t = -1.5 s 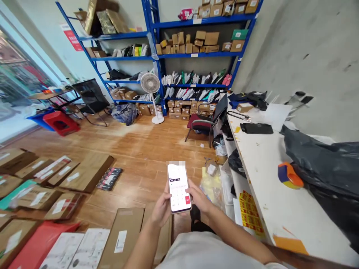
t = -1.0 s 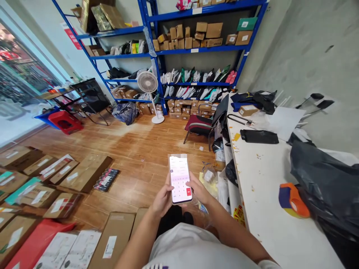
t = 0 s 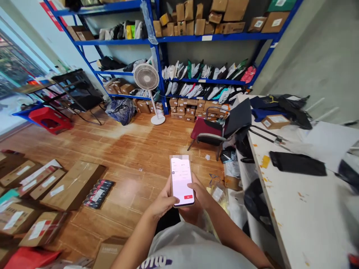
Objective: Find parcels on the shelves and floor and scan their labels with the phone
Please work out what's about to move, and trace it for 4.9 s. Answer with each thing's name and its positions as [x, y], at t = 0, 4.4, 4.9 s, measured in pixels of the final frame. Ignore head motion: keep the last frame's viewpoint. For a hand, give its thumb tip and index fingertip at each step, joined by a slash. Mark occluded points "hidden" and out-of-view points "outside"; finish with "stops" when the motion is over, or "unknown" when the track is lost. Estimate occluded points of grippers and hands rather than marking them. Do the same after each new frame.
smartphone: [182, 181] [210, 25] [209, 27]
left hand: [178, 204]/[175, 170] outside outside
right hand: [187, 184]/[182, 173] [205, 26]/[209, 26] [206, 8]/[212, 4]

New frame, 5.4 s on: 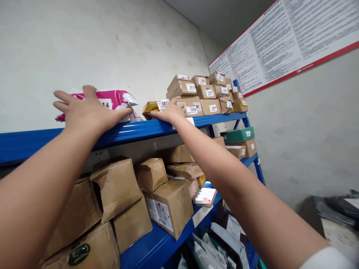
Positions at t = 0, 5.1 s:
pink plastic parcel 3014: [101, 106] [161, 105]
flat yellow-taped box 3013: [156, 106] [165, 77]
flat brown box 3012: [160, 115] [167, 88]
brown cardboard box with shipping label: [218, 143] [226, 146]
left hand: [133, 109]/[87, 92] [226, 148]/[225, 138]

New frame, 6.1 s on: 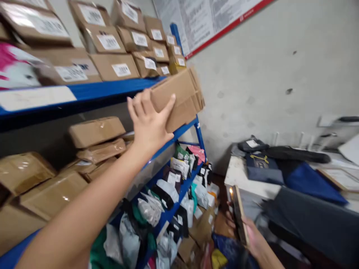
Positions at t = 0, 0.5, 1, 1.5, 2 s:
smartphone: [239, 215] outside outside outside outside
brown cardboard box with shipping label: [175, 99] [266, 236] outside outside outside
left hand: [177, 136]/[176, 102] [266, 252]/[255, 215] outside outside/[301, 268] outside
right hand: [242, 222]/[233, 212] outside outside outside outside

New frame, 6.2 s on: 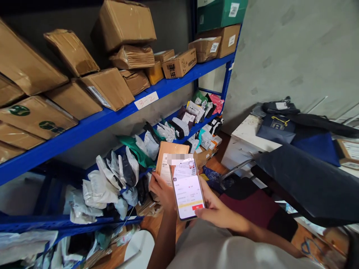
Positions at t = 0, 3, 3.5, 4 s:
shallow brown cardboard box: [126, 24] outside outside outside
flat crumpled brown parcel: [132, 57] [132, 57] [132, 57] [158, 72]
left hand: [170, 178]/[154, 172] [129, 26]/outside [131, 40]/[130, 2] [124, 35]/outside

